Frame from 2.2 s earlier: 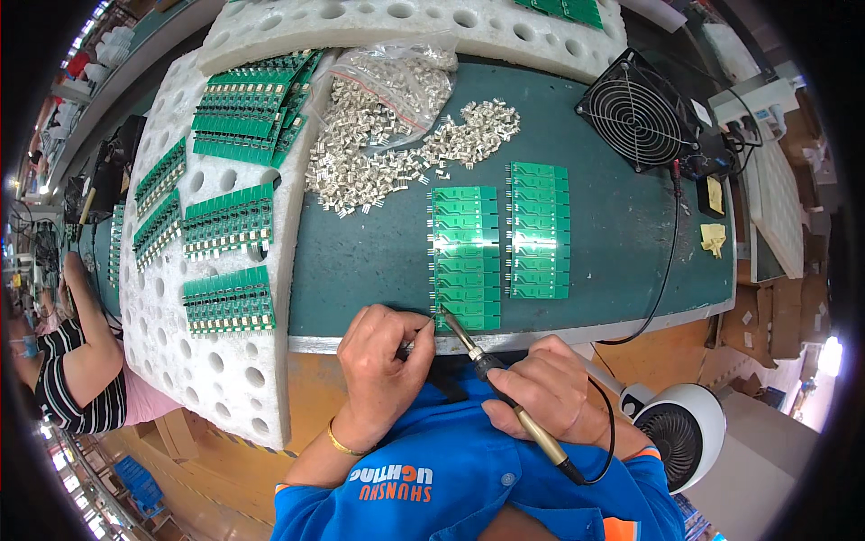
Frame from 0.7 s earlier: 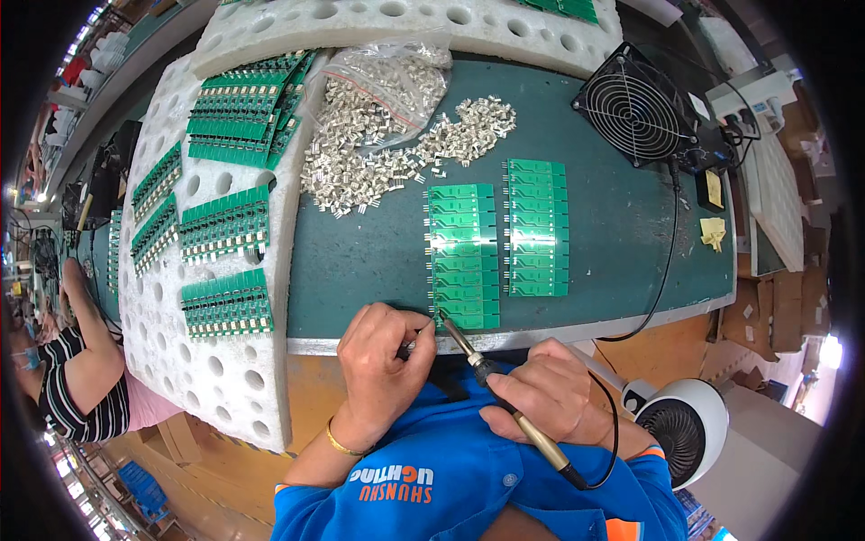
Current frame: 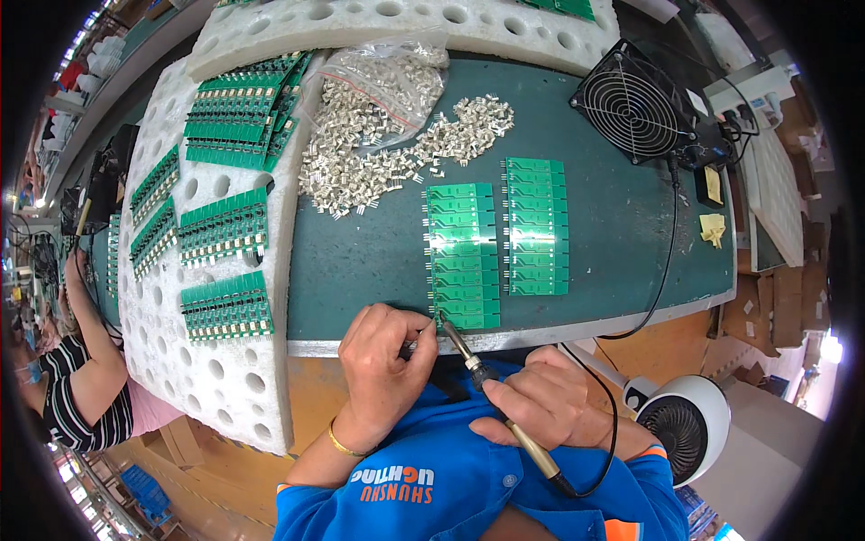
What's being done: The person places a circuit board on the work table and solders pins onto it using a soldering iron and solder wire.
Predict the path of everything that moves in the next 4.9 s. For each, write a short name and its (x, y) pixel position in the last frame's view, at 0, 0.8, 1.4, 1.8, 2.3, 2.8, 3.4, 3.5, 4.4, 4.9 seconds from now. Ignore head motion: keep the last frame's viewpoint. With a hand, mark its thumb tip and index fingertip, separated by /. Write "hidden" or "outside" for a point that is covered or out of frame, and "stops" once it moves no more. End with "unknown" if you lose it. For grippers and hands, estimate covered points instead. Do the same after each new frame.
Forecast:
soldering iron: (499, 398) (512, 397) (517, 396) (516, 399) (514, 397) (513, 399) (511, 400) (511, 400) (502, 408) (500, 412)
thin solder wire: (422, 330) (378, 328) (414, 333) (421, 335) (425, 334) (426, 333) (428, 334) stops
left hand: (426, 328)/(421, 331) (384, 331)/(373, 335) (414, 340)/(406, 342) (420, 339)/(412, 341) (423, 339)/(419, 342) (422, 338)/(419, 339) (426, 338)/(422, 341) stops
right hand: (464, 420)/(487, 383) (480, 414)/(500, 382) (487, 412)/(503, 383) (486, 404)/(500, 380) (486, 403)/(498, 381) (486, 401)/(496, 382) (485, 401)/(494, 383) (484, 402)/(494, 385) (469, 425)/(491, 393) (465, 430)/(491, 397)

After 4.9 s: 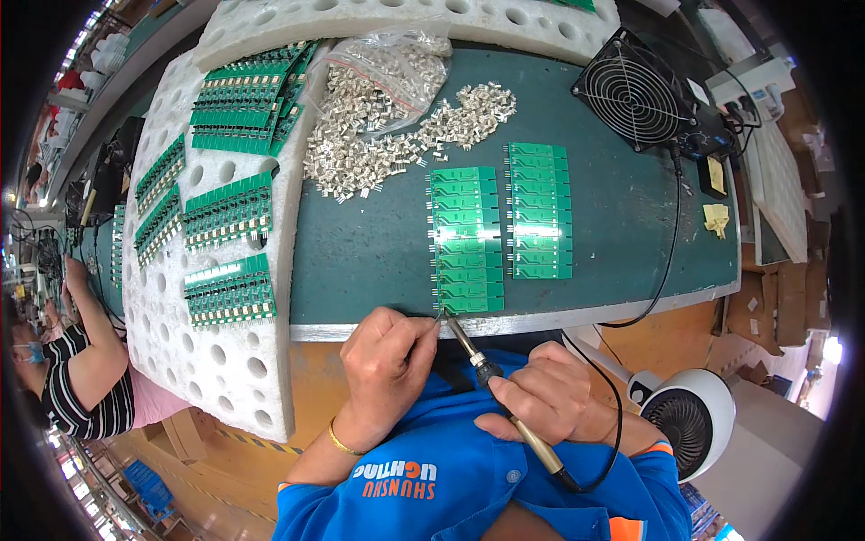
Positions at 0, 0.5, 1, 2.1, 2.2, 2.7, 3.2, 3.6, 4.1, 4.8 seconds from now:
soldering iron: (504, 398) (503, 398) (509, 395) (527, 379) (524, 381) (521, 380) (517, 379) (515, 384) (509, 393) (515, 391)
thin solder wire: (437, 319) (437, 319) (430, 319) (428, 317) (428, 318) (432, 319) (431, 317) (432, 317) (431, 319) (413, 316)
left hand: (431, 328)/(429, 329) (430, 328)/(429, 329) (426, 328)/(423, 327) (420, 323)/(418, 318) (420, 323)/(418, 319) (423, 324)/(421, 320) (424, 320)/(421, 315) (424, 322)/(423, 316) (424, 325)/(421, 318) (411, 322)/(403, 321)
right hand: (468, 417)/(495, 382) (469, 419)/(490, 383) (484, 400)/(498, 383) (505, 381)/(513, 367) (504, 383)/(511, 368) (500, 383)/(508, 365) (497, 380)/(505, 363) (493, 389)/(503, 368) (478, 408)/(497, 379) (485, 408)/(507, 382)

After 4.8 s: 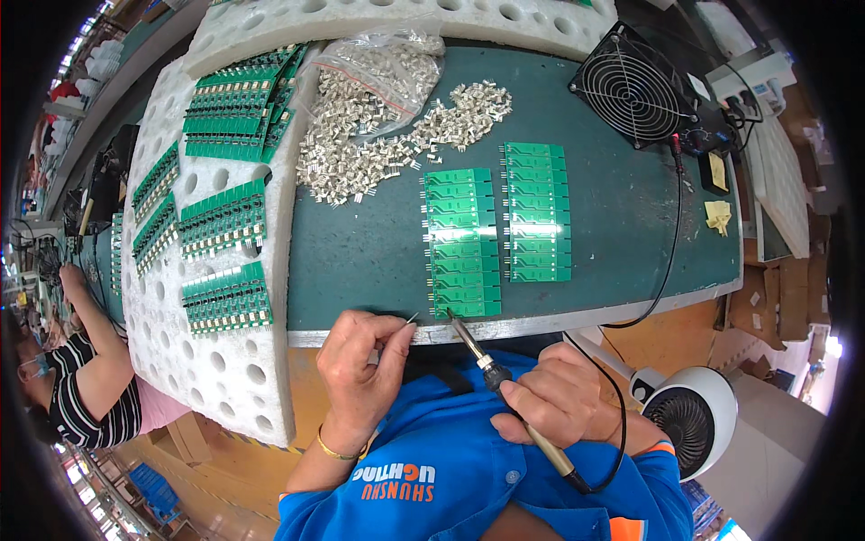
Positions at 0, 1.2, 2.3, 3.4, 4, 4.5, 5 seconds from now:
green circuit board panel: (462, 242) (456, 245) (449, 239) (540, 108) (527, 108) (521, 105) (514, 103)
soldering iron: (512, 399) (498, 306) (545, 272) (640, 132) (611, 122) (598, 112) (595, 110)
thin solder wire: (408, 322) (397, 270) (396, 260) (484, 119) (475, 118) (490, 118) (477, 117)
left hand: (407, 329)/(398, 328) (400, 272)/(399, 259) (409, 259)/(414, 257) (496, 129)/(502, 127) (483, 128)/(491, 126) (499, 127)/(501, 125) (489, 123)/(494, 123)
right hand: (483, 416)/(504, 390) (485, 336)/(475, 326) (498, 306)/(522, 290) (581, 157)/(628, 122) (559, 147)/(595, 110) (554, 136)/(581, 103) (552, 131)/(576, 99)

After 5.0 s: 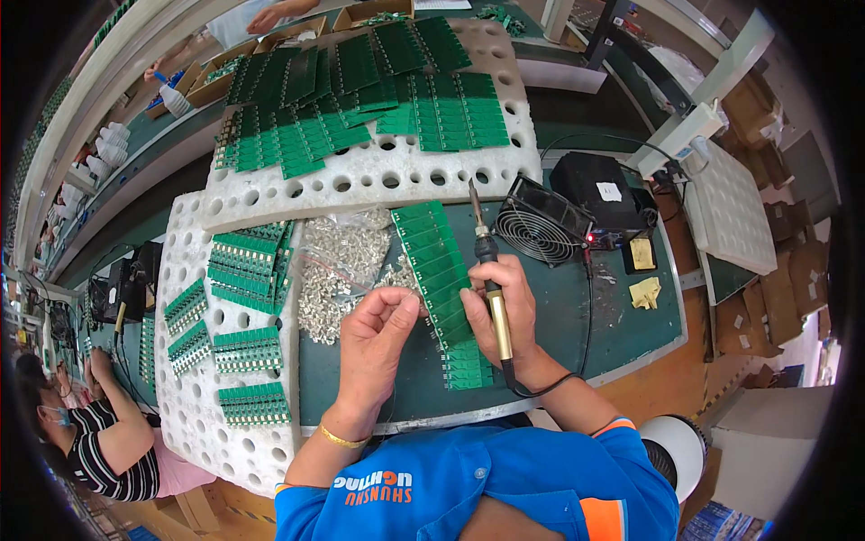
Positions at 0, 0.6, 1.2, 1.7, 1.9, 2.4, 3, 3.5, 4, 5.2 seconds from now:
green circuit board panel: (437, 273) (435, 276) (437, 280) (444, 285) (446, 288) (443, 295) (445, 307) (430, 319) (407, 338) (411, 335)
soldering iron: (491, 270) (485, 271) (497, 273) (506, 280) (510, 284) (510, 289) (511, 303) (495, 316) (462, 376) (465, 370)
thin solder wire: (407, 298) (405, 299) (406, 304) (402, 315) (406, 318) (383, 293) (394, 303) (385, 317) (365, 332) (370, 330)
left hand: (413, 303)/(419, 298) (408, 299)/(416, 302) (410, 308)/(412, 305) (411, 315)/(407, 294) (415, 321)/(409, 294) (389, 303)/(397, 283) (400, 302)/(396, 293) (389, 318)/(387, 309) (366, 333)/(363, 326) (373, 334)/(371, 325)
right hand: (463, 290)/(474, 269) (461, 291)/(470, 270) (466, 295)/(481, 276) (477, 302)/(491, 285) (480, 307)/(497, 288) (479, 315)/(497, 296) (476, 327)/(497, 310) (463, 339)/(478, 326) (460, 407)/(450, 376) (463, 394)/(449, 371)

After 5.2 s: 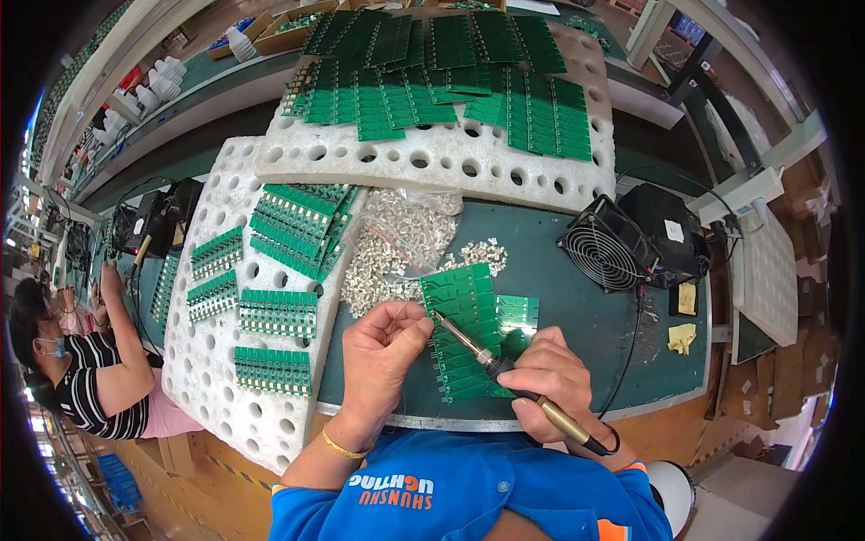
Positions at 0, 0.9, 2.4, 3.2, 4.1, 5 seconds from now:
green circuit board panel: (465, 331) (467, 337) (458, 342) (441, 365) (440, 389) (438, 387)
soldering iron: (516, 379) (510, 387) (519, 394) (508, 402) (501, 407) (494, 400)
thin solder wire: (423, 318) (424, 323) (412, 323) (402, 347) (412, 369) (407, 374)
left hand: (426, 323)/(425, 313) (429, 326)/(429, 316) (419, 325)/(416, 315) (408, 346)/(404, 340) (417, 373)/(413, 362) (404, 376)/(402, 375)
right hand: (507, 402)/(502, 378) (506, 404)/(499, 388) (514, 415)/(513, 393) (500, 421)/(507, 405) (492, 426)/(495, 403) (491, 413)/(481, 405)

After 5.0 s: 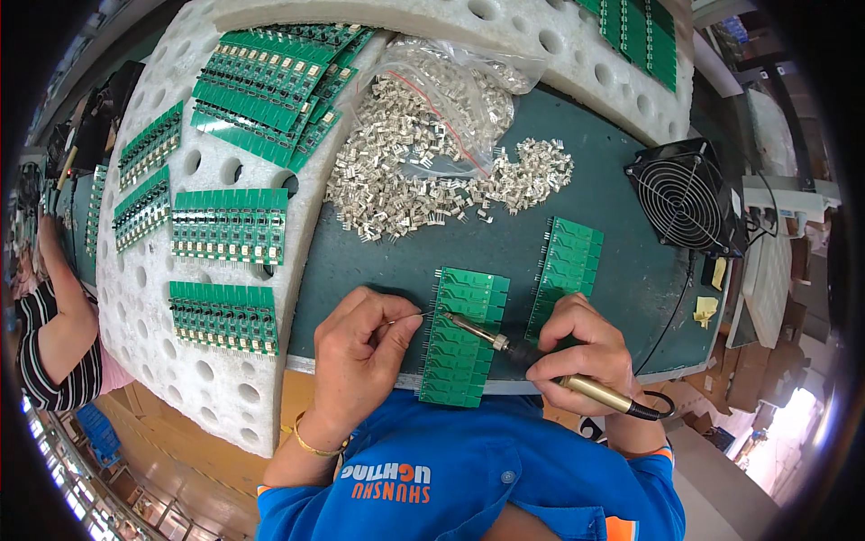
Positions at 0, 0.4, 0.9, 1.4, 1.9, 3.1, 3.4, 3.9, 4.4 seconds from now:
soldering iron: (541, 364) (538, 360) (537, 358) (538, 357) (548, 358) (502, 368) (499, 367) (529, 354) (555, 347)
thin solder wire: (416, 315) (421, 311) (422, 311) (422, 311) (409, 308) (401, 347) (402, 345) (402, 327) (408, 325)
right hand: (530, 378)/(530, 373) (528, 376)/(525, 370) (527, 374)/(526, 366) (528, 373)/(527, 364) (535, 376)/(543, 361) (477, 408)/(484, 383) (475, 402)/(483, 384) (501, 398)/(510, 366) (518, 386)/(532, 354)

